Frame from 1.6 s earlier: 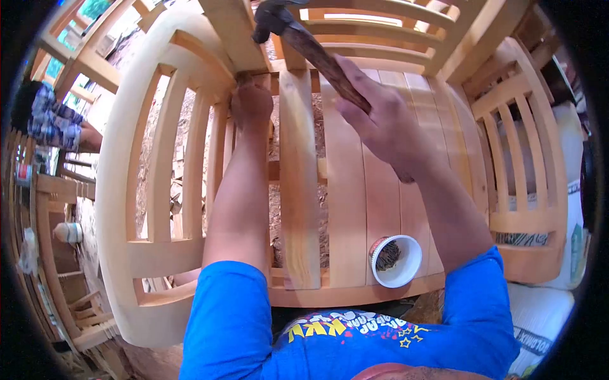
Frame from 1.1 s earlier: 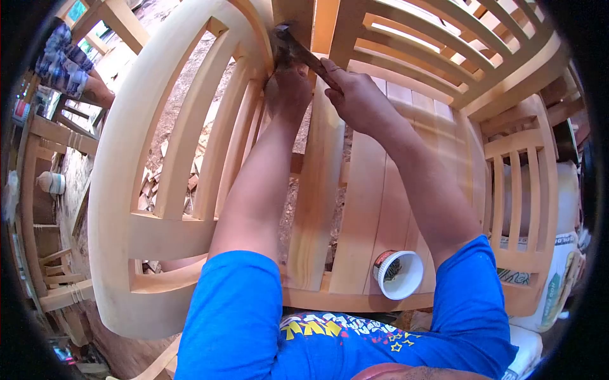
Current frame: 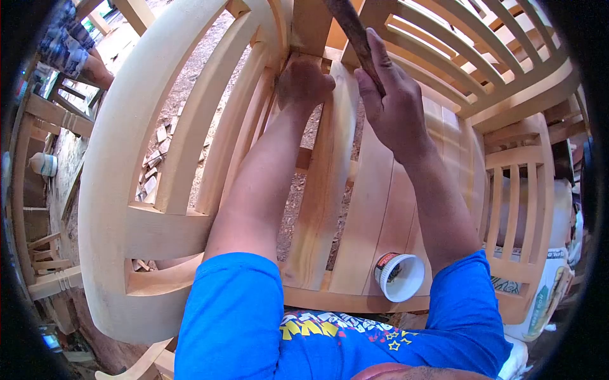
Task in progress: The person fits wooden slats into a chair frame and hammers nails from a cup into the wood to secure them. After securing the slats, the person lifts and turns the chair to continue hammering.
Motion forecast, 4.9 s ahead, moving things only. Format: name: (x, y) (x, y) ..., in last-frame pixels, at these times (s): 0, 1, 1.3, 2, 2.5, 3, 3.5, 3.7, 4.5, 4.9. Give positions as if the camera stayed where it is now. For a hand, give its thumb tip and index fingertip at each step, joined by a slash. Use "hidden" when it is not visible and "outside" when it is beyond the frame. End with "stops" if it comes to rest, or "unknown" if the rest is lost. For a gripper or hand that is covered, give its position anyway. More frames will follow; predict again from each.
claw hammer with wooden handle: (360, 43) (364, 43) (356, 49) (339, 61) (352, 48) (335, 67) (341, 49) (335, 65) (466, 241) (437, 266)
left hand: (323, 76)/(311, 75) (325, 94)/(315, 92) (325, 95)/(314, 92) (326, 90)/(314, 84) (327, 95)/(315, 92) (325, 96)/(316, 93) (325, 95)/(316, 91) (324, 97)/(316, 93) (322, 79)/(311, 69) (337, 87)/(320, 68)
right hand: (358, 77)/(369, 32) (357, 74)/(367, 29) (354, 77)/(365, 31) (345, 79)/(341, 46) (352, 63)/(354, 35) (342, 83)/(341, 62) (343, 61)/(342, 42) (342, 75)/(338, 55) (458, 254)/(466, 240) (431, 269)/(435, 261)

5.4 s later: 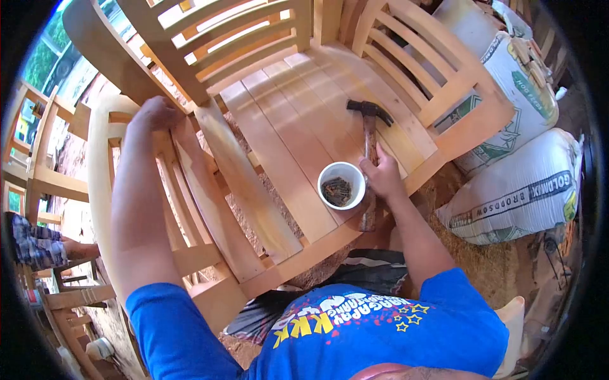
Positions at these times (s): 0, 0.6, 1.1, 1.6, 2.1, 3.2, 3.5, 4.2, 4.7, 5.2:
wooden slatted armchair: (276, 138) (280, 120) (279, 127) (276, 144) (276, 147) (277, 127) (273, 127) (265, 141) (266, 145) (277, 146)
left hand: (174, 114)/(171, 112) (118, 131)/(99, 117) (112, 142)/(110, 135) (115, 142)/(109, 140) (111, 143)/(106, 129) (112, 149)/(106, 144) (107, 149)/(110, 133) (112, 148)/(101, 132) (112, 134)/(106, 127) (113, 138)/(108, 130)
right hand: (359, 159)/(375, 146) (367, 158)/(377, 151) (502, 111)/(503, 114) (503, 110)/(491, 106) (502, 112)/(492, 111) (505, 104)/(491, 99) (503, 96)/(490, 97) (499, 112)/(490, 109) (500, 114)/(492, 116) (503, 112)/(492, 115)

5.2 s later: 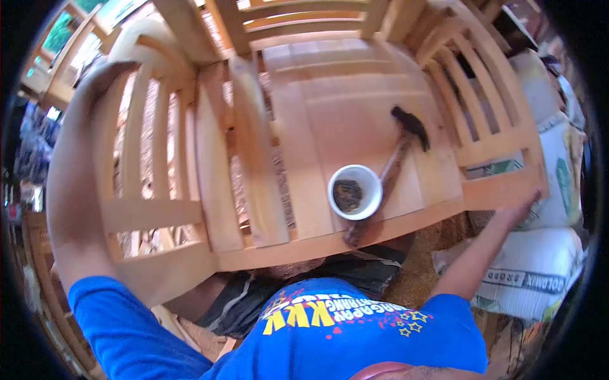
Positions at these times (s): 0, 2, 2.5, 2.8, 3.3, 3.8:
wooden slatted armchair: (304, 128) (246, 152) (255, 149) (243, 166) (231, 185) (227, 178)
pale streaked wooden slat: (257, 152) (257, 152) (259, 158) (263, 166) (267, 187) (267, 193)
left hand: (132, 68)/(131, 58) (135, 68)/(139, 57) (148, 58)/(154, 48) (162, 112)/(162, 92) (266, 231)/(269, 223) (267, 227)/(269, 216)
right hand: (539, 191)/(527, 187) (524, 176)/(527, 182) (267, 206)/(286, 182) (259, 208)/(280, 177) (268, 212)/(293, 192) (267, 203)/(289, 186)

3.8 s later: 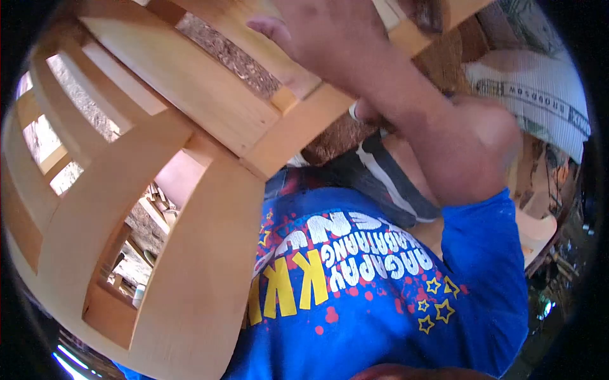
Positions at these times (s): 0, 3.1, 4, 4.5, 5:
claw hammer with wooden handle: (426, 14) (426, 14) (426, 14) (426, 14) outside
wooden slatted armchair: (190, 81) outside stops
pale streaked wooden slat: (252, 33) (181, 7) stops

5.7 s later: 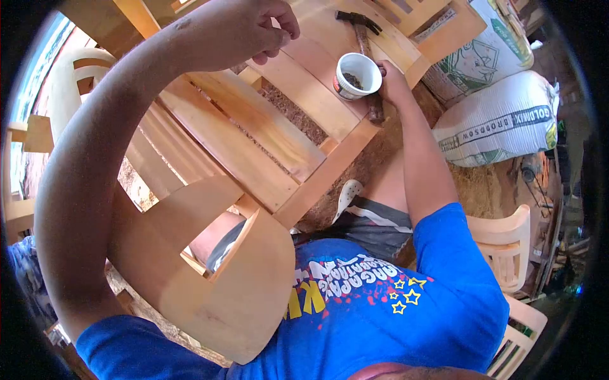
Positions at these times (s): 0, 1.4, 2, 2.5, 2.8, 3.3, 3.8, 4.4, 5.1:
claw hammer with wooden handle: (366, 52) (380, 33) (185, 27) (183, 29) (185, 28) outside (343, 129) stops
pale streaked wooden slat: (249, 112) (246, 106) (242, 98) (246, 101) (245, 101) (244, 100) (248, 112) stops
left hand: (285, 36)/(287, 42) (236, 73)/(201, 78) (234, 73)/(202, 78) (234, 73)/(203, 78) (235, 75)/(201, 78) (232, 79)/(200, 79) (226, 79)/(209, 77) (228, 81)/(213, 77) (229, 83)/(215, 75)
right hand: (376, 73)/(376, 66) (376, 38)/(377, 39) (189, 29)/(174, 33) (181, 31)/(169, 37) (181, 29)/(169, 35) outside (357, 126)/(323, 139) (351, 132)/(318, 146) (353, 127)/(318, 141)

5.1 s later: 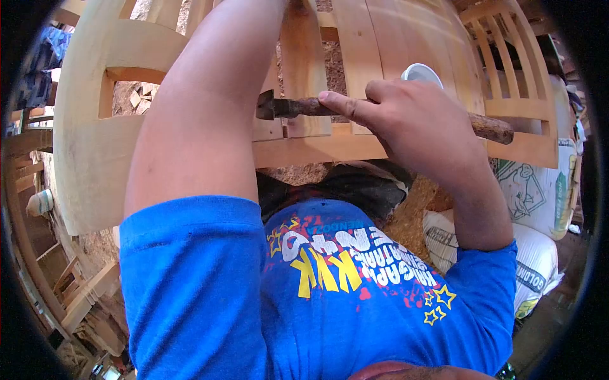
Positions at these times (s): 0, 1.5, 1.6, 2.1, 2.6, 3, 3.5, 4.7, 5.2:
claw hammer with wooden handle: (366, 111) (378, 128) (381, 128) (401, 136) (412, 139) (393, 147) (407, 143) (455, 122) (453, 125)
pale streaked wooden slat: (304, 46) (316, 43) stops
left hand: (306, 7)/outside (333, 36)/(321, 24) (320, 85)/(322, 67) (318, 123)/(317, 117) (317, 126)/(318, 121) (314, 132)/(319, 127) (317, 132)/(318, 126) (426, 57)/(423, 52) outside
right hand: (383, 116)/(337, 99) (382, 149)/(379, 115) (384, 147)/(383, 113) (395, 159)/(394, 144) (406, 169)/(411, 144) (396, 170)/(395, 130) (406, 163)/(414, 117) (452, 111)/(451, 114) (452, 112)/(450, 109)

